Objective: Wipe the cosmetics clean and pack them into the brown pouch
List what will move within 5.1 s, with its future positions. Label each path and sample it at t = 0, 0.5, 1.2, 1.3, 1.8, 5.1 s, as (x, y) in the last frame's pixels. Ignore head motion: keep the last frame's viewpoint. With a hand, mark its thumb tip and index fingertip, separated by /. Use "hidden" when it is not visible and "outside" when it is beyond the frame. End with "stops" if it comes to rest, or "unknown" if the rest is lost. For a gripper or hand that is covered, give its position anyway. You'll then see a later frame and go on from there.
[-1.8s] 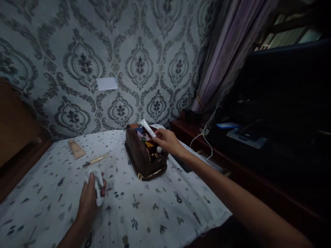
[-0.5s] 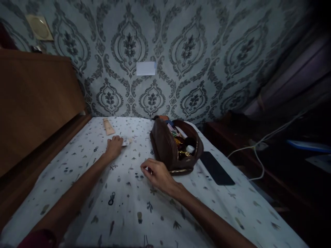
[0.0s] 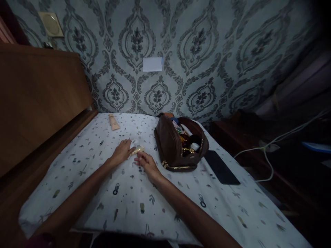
white wiping cloth: (132, 145) (134, 151) (122, 148) (127, 152) (126, 146) (120, 146)
slim cream cosmetic pen: (138, 150) (139, 151) (129, 158) (132, 158) (133, 164) (184, 125)
left hand: (132, 148)/(132, 148) (138, 151)/(137, 146) (120, 137)/(125, 143) (123, 141)/(129, 145) (132, 145)/(127, 139) (127, 144)/(124, 146)
right hand: (137, 157)/(137, 153) (136, 160)/(135, 153) (128, 175)/(126, 162) (129, 172)/(129, 160) (130, 174)/(130, 159) (184, 129)/(187, 129)

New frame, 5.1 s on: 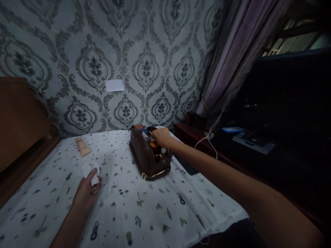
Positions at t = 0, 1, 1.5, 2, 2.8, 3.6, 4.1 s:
white wiping cloth: (92, 173) (94, 173) (94, 173) (78, 166) hidden (116, 180) (108, 176)
large beige tube: (83, 146) (83, 146) (83, 146) (83, 146) hidden (115, 205) (119, 214)
left hand: (100, 168)/(97, 172) (102, 170)/(99, 172) (101, 170)/(100, 171) (84, 160)/(83, 163) unknown
right hand: (152, 138)/(155, 137) (152, 135)/(157, 135) (150, 136)/(154, 136) (151, 138)/(155, 141) (123, 177)/(121, 176) (119, 173)/(111, 179) (113, 196)/(108, 202)

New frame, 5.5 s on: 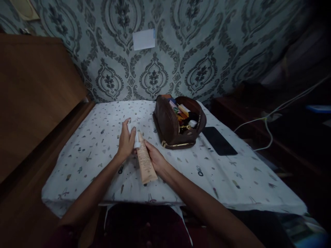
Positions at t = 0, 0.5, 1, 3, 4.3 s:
white wiping cloth: (134, 138) (144, 150) (119, 150) (118, 171) (150, 152)
large beige tube: (145, 161) (149, 156) (136, 146) (143, 155) (206, 102)
left hand: (134, 127)/(132, 119) (149, 156)/(147, 142) (121, 156)/(124, 150) (121, 164)/(122, 157) (160, 140)/(157, 138)
right hand: (141, 138)/(137, 141) (149, 134)/(149, 135) (144, 143)/(145, 139) (149, 148)/(146, 142) (205, 77)/(212, 73)

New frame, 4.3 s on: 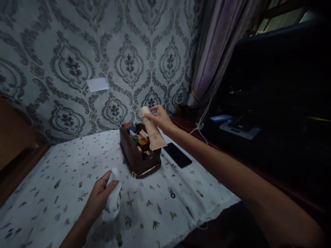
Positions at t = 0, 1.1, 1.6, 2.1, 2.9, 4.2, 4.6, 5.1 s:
white wiping cloth: (113, 195) (108, 200) (108, 198) (108, 200) (91, 182) hidden hidden hidden
large beige tube: (153, 130) (147, 143) (145, 140) (142, 141) (143, 141) (143, 144) stops
left hand: (120, 178)/(121, 173) (115, 182)/(115, 178) (115, 182)/(117, 179) (116, 183)/(117, 181) (97, 169)/(94, 163) unknown
right hand: (145, 113)/(150, 109) (137, 135)/(137, 134) (144, 136)/(143, 136) (144, 138)/(143, 140) (144, 134)/(141, 135) (140, 122)/(136, 125) (135, 125)/(136, 124) (135, 126)/(135, 123)

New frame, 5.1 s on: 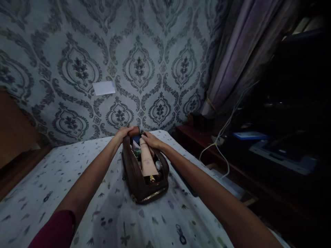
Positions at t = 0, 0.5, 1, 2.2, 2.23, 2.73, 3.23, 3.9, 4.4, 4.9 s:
right hand: (140, 136)/(139, 131) (140, 137)/(137, 130) (142, 138)/(138, 129) (147, 146)/(142, 140) (148, 146)/(142, 141) (161, 169)/(158, 154) (151, 178)/(152, 168) (146, 174)/(150, 160) (146, 172)/(149, 161) (152, 173)/(163, 153)

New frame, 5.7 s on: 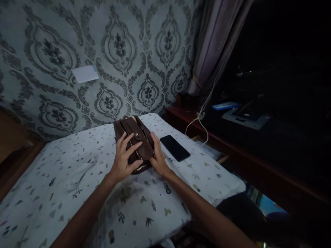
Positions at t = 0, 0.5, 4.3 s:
right hand: (146, 153)/(150, 133) (151, 146)/(148, 135) (121, 145)/(129, 124)

